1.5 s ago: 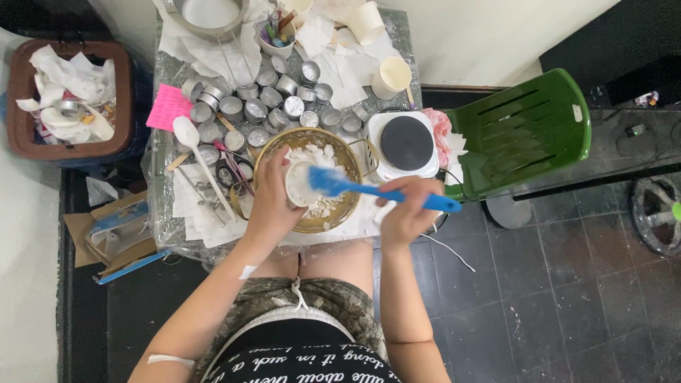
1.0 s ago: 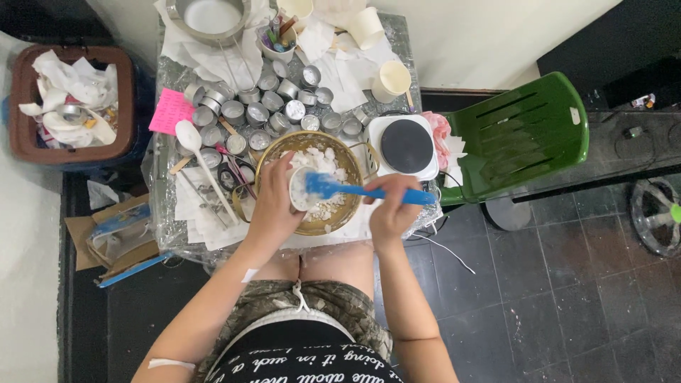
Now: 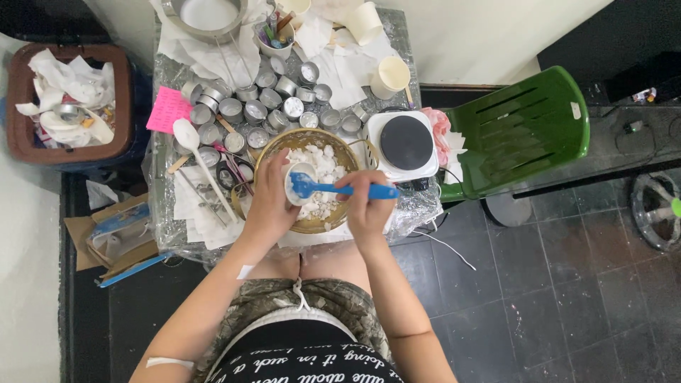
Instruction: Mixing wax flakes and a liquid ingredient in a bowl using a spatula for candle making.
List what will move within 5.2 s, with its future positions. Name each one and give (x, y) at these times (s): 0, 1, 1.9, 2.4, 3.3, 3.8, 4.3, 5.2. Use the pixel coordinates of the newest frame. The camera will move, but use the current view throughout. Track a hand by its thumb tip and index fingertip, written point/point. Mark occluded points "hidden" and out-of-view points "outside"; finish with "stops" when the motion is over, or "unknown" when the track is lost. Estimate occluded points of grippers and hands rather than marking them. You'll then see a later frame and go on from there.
white paper cup: (300, 183) (296, 179) (294, 172) (277, 173) (257, 173) (265, 189) (305, 188) (271, 179)
blue spatula: (343, 189) (366, 187) (369, 193) (380, 228) (369, 216) (362, 209) (376, 212) (371, 195)
left hand: (301, 204)/(285, 151) (288, 199)/(285, 147) (281, 191)/(290, 150) (279, 199)/(263, 137) (283, 193)/(217, 153) (285, 210)/(222, 168) (317, 215)/(281, 154) (288, 204)/(238, 151)
right hand: (362, 176)/(355, 183) (397, 176)/(387, 181) (399, 187)/(392, 189) (423, 237)/(412, 232) (386, 212)/(378, 214) (390, 207)/(377, 208) (393, 232)/(396, 225) (401, 193)/(390, 193)

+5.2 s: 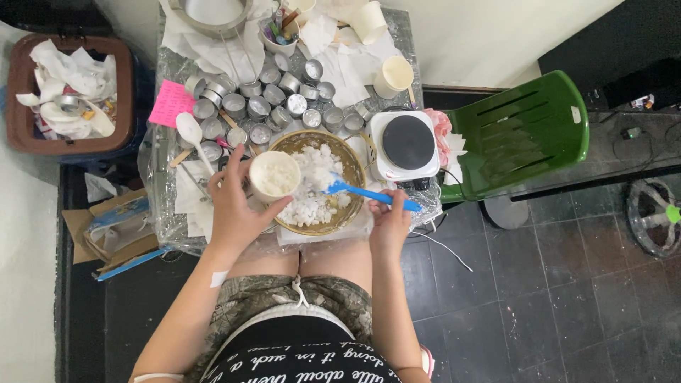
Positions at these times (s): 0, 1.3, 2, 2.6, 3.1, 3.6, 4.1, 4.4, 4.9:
white paper cup: (273, 177) (272, 177) (303, 184) (277, 179) (297, 188) (314, 177) (294, 169) (266, 174) (274, 179)
blue spatula: (372, 195) (372, 191) (396, 200) (354, 175) (394, 185) (351, 223) (388, 226) (374, 192) (359, 205)
left hand: (290, 202)/(241, 148) (287, 202)/(239, 149) (311, 210)/(277, 148) (294, 201)/(236, 154) (310, 215)/(268, 152) (327, 201)/(283, 133) (306, 194)/(261, 130) (285, 195)/(225, 151) (294, 201)/(236, 153)
right hand: (402, 193)/(391, 193) (404, 190)/(396, 191) (418, 206)/(418, 202) (373, 165)/(365, 170) (431, 188)/(419, 187) (351, 264)/(363, 255) (413, 254)/(413, 243) (402, 179)/(394, 183) (381, 199)/(374, 205)

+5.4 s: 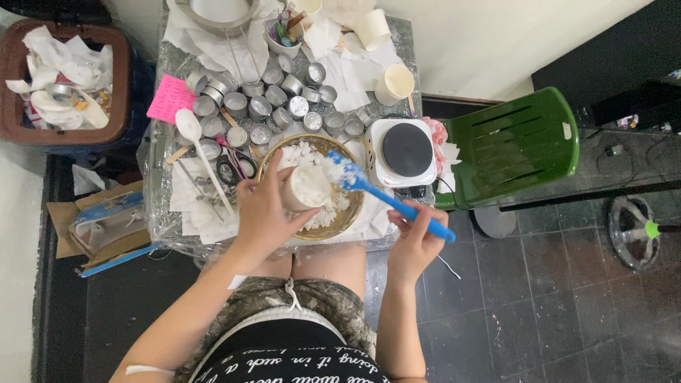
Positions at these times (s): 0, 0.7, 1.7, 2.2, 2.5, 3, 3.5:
white paper cup: (306, 187) (298, 173) (264, 166) (288, 175) (324, 183) (318, 177) (323, 186)
blue spatula: (389, 200) (379, 227) (348, 184) (389, 183) (372, 218) (385, 241) (370, 219)
left hand: (318, 214)/(279, 153) (313, 195)/(267, 140) (288, 187)/(226, 141) (303, 200)/(240, 139) (339, 210)/(281, 144) (328, 202)/(281, 140) (321, 208)/(297, 146)
right hand: (426, 211)/(419, 211) (403, 262)/(403, 255) (371, 175)/(363, 178) (425, 189)/(414, 187) (391, 253)/(395, 239) (408, 273)/(404, 262) (382, 249)/(383, 240)

